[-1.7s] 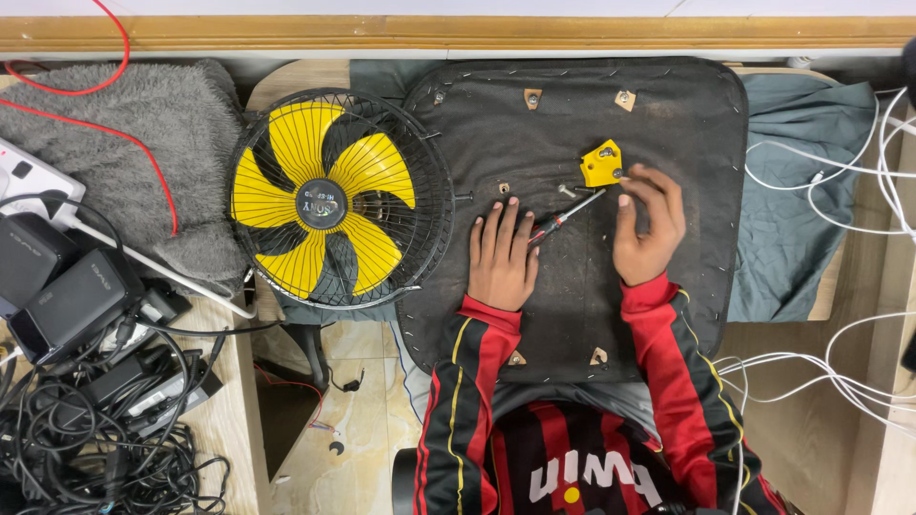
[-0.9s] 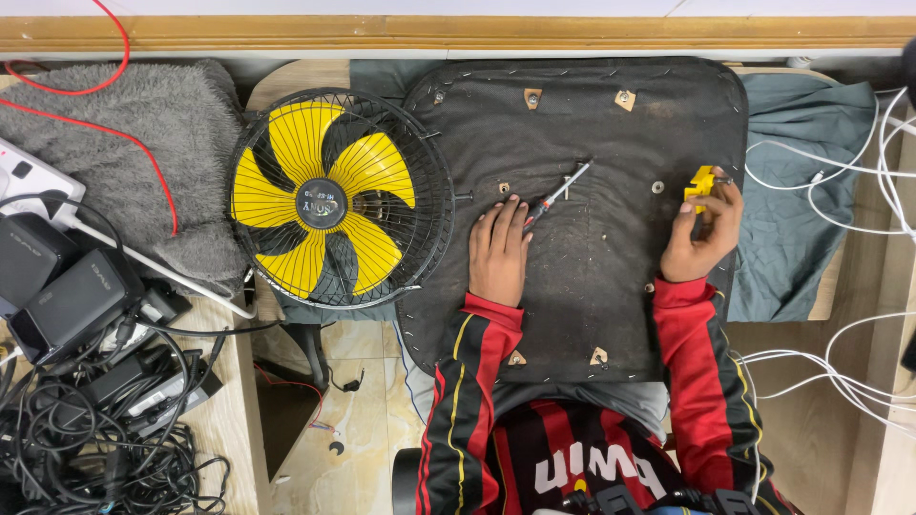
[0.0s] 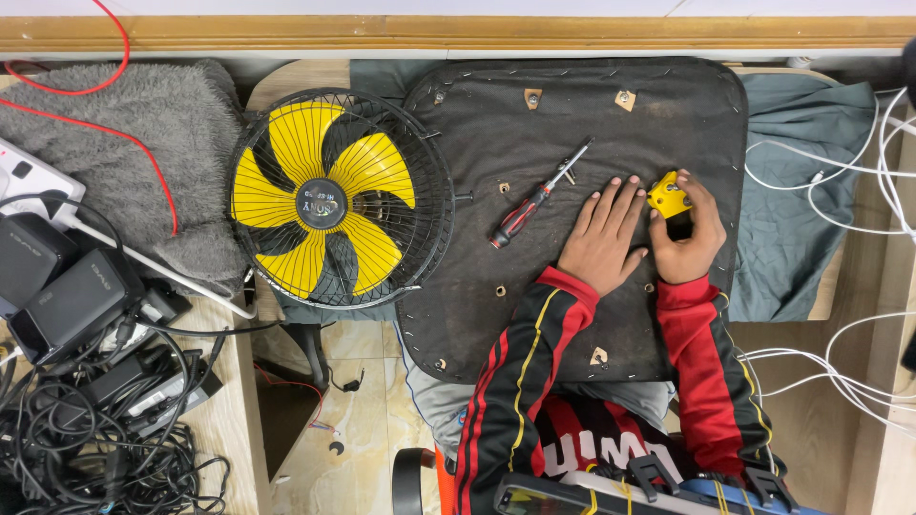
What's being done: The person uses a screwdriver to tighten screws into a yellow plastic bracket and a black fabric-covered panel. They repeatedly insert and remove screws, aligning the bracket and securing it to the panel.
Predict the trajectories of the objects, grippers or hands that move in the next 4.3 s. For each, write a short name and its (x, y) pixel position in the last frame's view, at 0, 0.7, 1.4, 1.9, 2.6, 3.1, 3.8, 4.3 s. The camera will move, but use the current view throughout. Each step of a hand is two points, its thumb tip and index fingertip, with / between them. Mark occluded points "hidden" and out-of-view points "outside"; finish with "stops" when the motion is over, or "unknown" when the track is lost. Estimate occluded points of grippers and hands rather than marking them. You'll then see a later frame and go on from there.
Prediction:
yellow plastic bracket: (668, 196) (667, 196) (663, 219) (616, 257) (558, 253) (569, 268) (570, 233) (570, 230)
red and black screwdriver: (537, 197) (537, 197) (537, 197) (537, 197) (537, 197) (586, 197) (762, 214) (737, 187)
metal screw: hidden hidden hidden hidden hidden (571, 276) (584, 237) (587, 236)
metal screw: hidden hidden hidden hidden hidden (558, 256) (561, 226) (567, 220)
left hand: (643, 251)/(639, 190) (635, 247)/(634, 202) (636, 245)/(642, 197) (611, 267)/(604, 218) (549, 261)/(557, 245) (568, 286)/(578, 276) (569, 256)/(589, 236) (577, 250)/(591, 231)
right hand: (658, 212)/(680, 180) (655, 211)/(680, 183) (662, 236)/(688, 201) (651, 248)/(613, 230) (575, 213)/(561, 186) (603, 191)/(595, 178) (718, 203)/(746, 190) (701, 185)/(714, 180)

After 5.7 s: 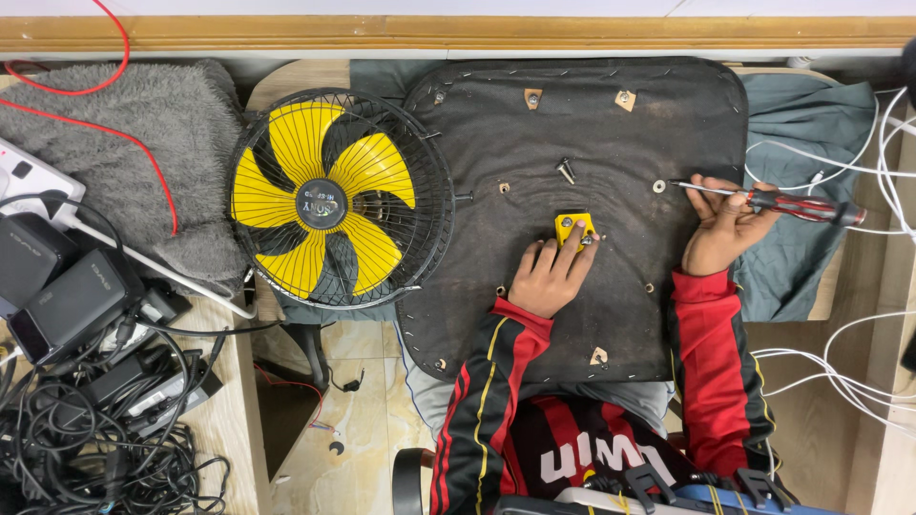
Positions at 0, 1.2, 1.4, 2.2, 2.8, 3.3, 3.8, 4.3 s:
yellow plastic bracket: (574, 229) (648, 180) (652, 181) (660, 167) (663, 171) stops
metal screw: (587, 239) hidden hidden (663, 175) (669, 181) (672, 186) stops
left hand: (579, 251)/(591, 233) (635, 199)/(650, 173) (636, 198)/(660, 142) (665, 187)/(655, 140) (664, 198)/(661, 145) (664, 209)/(668, 145) (665, 210)/(668, 146) (666, 207)/(668, 161)

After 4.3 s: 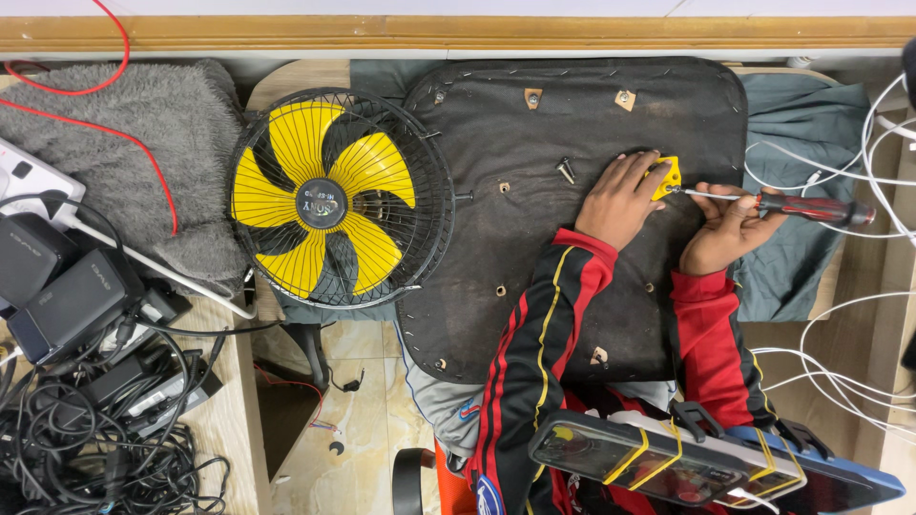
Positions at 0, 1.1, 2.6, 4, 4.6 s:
red and black screwdriver: (777, 203) (781, 196) (775, 180) (782, 178) (770, 164)
right hand: (751, 196)/(774, 183) (716, 191)/(738, 164) (693, 180)/(719, 175) (698, 181)/(721, 166) (698, 181)/(710, 171)

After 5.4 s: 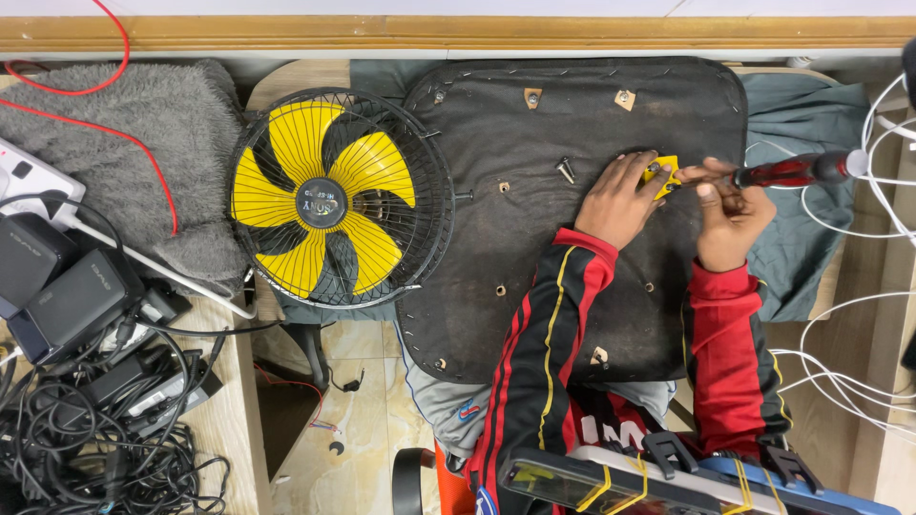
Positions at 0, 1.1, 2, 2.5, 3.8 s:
red and black screwdriver: (770, 175) (764, 156) (782, 164) (781, 150) (757, 159)

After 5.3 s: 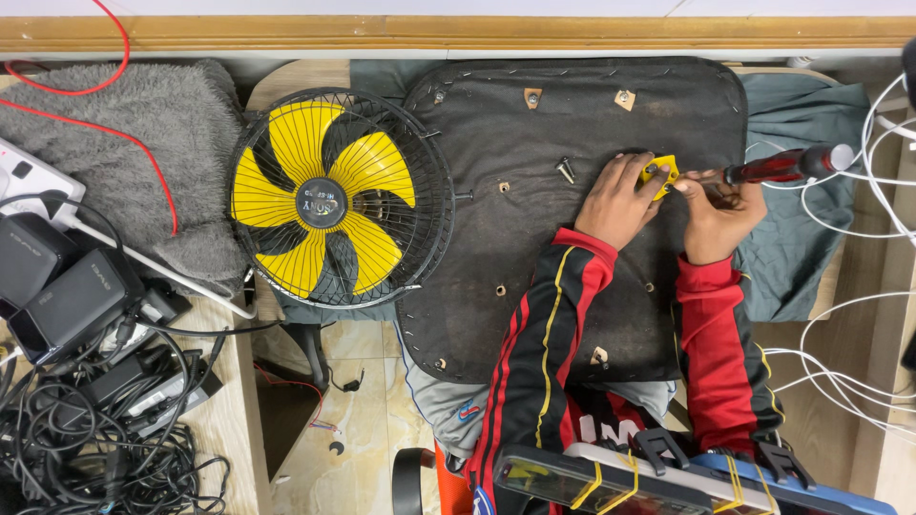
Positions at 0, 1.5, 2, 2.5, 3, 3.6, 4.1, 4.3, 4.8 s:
red and black screwdriver: (761, 170) (768, 175) (763, 180) (771, 245) (788, 195) (738, 166) (736, 151) (743, 158) (713, 132)
left hand: (657, 200)/(664, 166) (664, 204)/(655, 156) (663, 205)/(652, 156) (642, 221)/(644, 170) (631, 212)/(634, 176) (630, 208)/(635, 174) (628, 218)/(633, 176) stops
right hand: (685, 178)/(712, 175) (694, 184)/(699, 179) (693, 185)/(697, 181) (689, 225)/(703, 227) (698, 183)/(714, 184) (673, 176)/(674, 172) (669, 173)/(670, 168) (659, 175)/(674, 164) (658, 172)/(663, 161)

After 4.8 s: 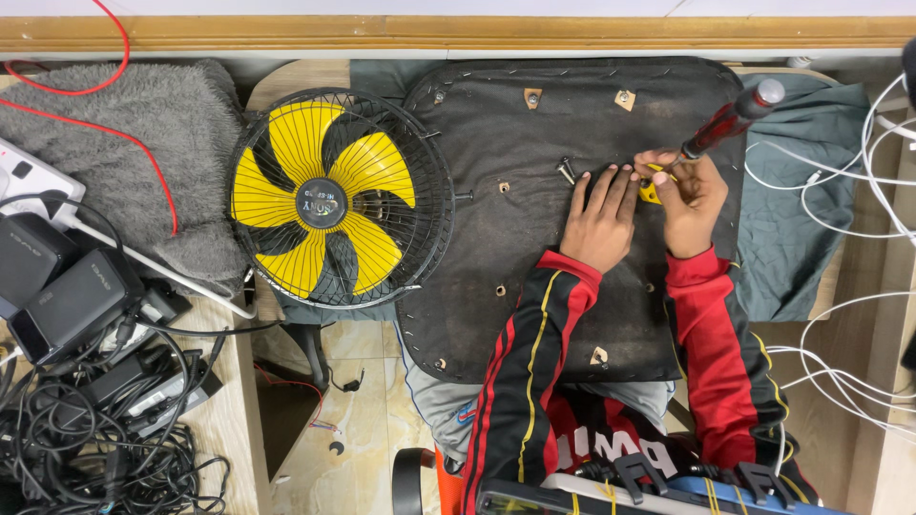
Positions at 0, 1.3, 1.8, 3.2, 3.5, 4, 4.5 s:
red and black screwdriver: (713, 132) (771, 196) (768, 203) (776, 177) (763, 184) (759, 181) (762, 170)
metal screw: (644, 180) (648, 176) hidden (572, 230) stops
left hand: (628, 215)/(632, 175) (658, 179)/(643, 166) (581, 235)/(582, 222) (653, 251)/(660, 194) stops
right hand: (658, 172)/(663, 161) (705, 212)/(712, 207) (700, 211)/(707, 208) (703, 183)/(710, 175) (698, 185)/(702, 183) (695, 186)/(700, 182) (690, 182)/(694, 180)

